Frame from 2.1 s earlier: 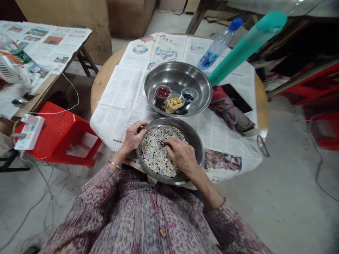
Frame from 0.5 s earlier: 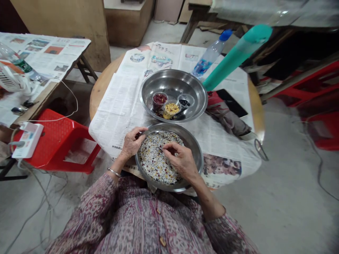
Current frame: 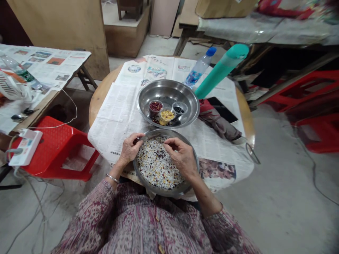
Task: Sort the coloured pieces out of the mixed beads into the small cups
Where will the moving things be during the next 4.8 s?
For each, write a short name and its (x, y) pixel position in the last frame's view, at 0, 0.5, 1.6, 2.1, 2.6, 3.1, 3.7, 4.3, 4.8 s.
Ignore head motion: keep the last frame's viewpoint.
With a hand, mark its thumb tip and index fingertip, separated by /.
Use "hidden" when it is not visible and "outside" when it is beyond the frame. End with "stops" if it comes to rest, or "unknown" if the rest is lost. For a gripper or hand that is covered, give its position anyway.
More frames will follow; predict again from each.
small yellow piece: (164, 144) (164, 139) (164, 119) hidden hidden hidden hidden hidden hidden
right hand: (165, 144)/(164, 145) (165, 140)/(164, 141) (166, 123)/(161, 121) (155, 165)/(153, 161) (148, 169)/(148, 168) (164, 166)/(162, 166) (165, 155)/(162, 154) stops

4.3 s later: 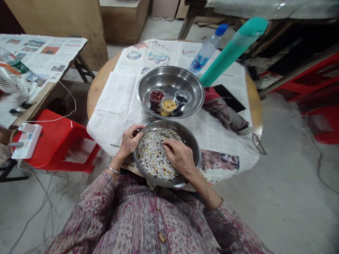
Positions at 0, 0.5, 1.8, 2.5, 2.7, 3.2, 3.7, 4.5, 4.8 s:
right hand: (164, 145)/(161, 145) (165, 146)/(161, 145) (165, 142)/(162, 140) (163, 141)/(164, 144) (164, 142)/(164, 145) (162, 141)/(163, 143) (165, 139)/(164, 139) (168, 138)/(168, 138) (166, 139)/(168, 139)

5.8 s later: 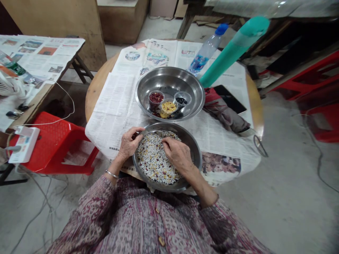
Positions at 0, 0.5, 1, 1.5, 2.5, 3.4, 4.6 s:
right hand: (164, 143)/(160, 142) (164, 144)/(161, 144) (160, 145)/(158, 144) (161, 145)/(158, 144) (161, 145)/(157, 145) (165, 142)/(165, 145) (162, 146)/(163, 151)

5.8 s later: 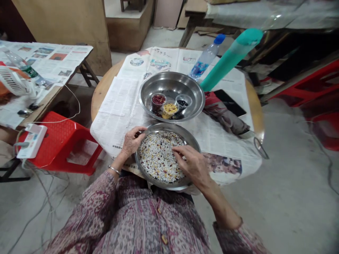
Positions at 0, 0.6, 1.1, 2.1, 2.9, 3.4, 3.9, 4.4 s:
small yellow piece: hidden hidden hidden (166, 149) (171, 112) (177, 104) hidden hidden
left hand: (144, 134)/(147, 130) (157, 143)/(158, 142) (162, 143)/(164, 142) (166, 149)/(166, 148) (169, 113)/(171, 113) (172, 103)/(175, 104) (158, 91)/(161, 90) (155, 117)/(158, 118)

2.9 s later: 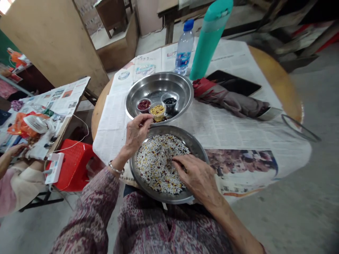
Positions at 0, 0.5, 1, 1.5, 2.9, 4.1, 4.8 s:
small yellow piece: (153, 118) (162, 107) hidden hidden hidden hidden hidden
left hand: (152, 120)/(154, 119) (157, 107)/(160, 108) (139, 101)/(142, 99) (137, 127)/(141, 127) (166, 172)/(168, 172) (165, 172)/(170, 173) (148, 164)/(151, 156)
right hand: (174, 162)/(172, 161) (174, 161)/(172, 160) (174, 161)/(171, 160) (174, 161)/(171, 161) (177, 160)/(173, 160) (177, 162)/(174, 162) (169, 169)/(168, 160)

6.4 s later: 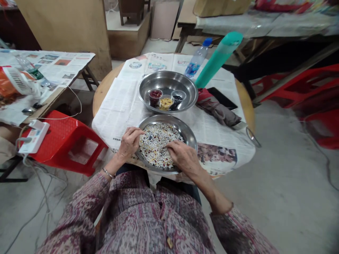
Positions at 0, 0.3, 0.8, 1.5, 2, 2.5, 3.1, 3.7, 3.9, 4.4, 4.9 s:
right hand: (168, 148)/(164, 149) (155, 151)/(152, 147) (161, 149)/(157, 148) (157, 147)/(154, 150) (147, 145)/(145, 142) (144, 146)/(142, 145) (146, 149)/(144, 152) (146, 147)/(143, 150) (145, 138)/(142, 140) (145, 143)/(143, 148) (149, 137)/(144, 138)

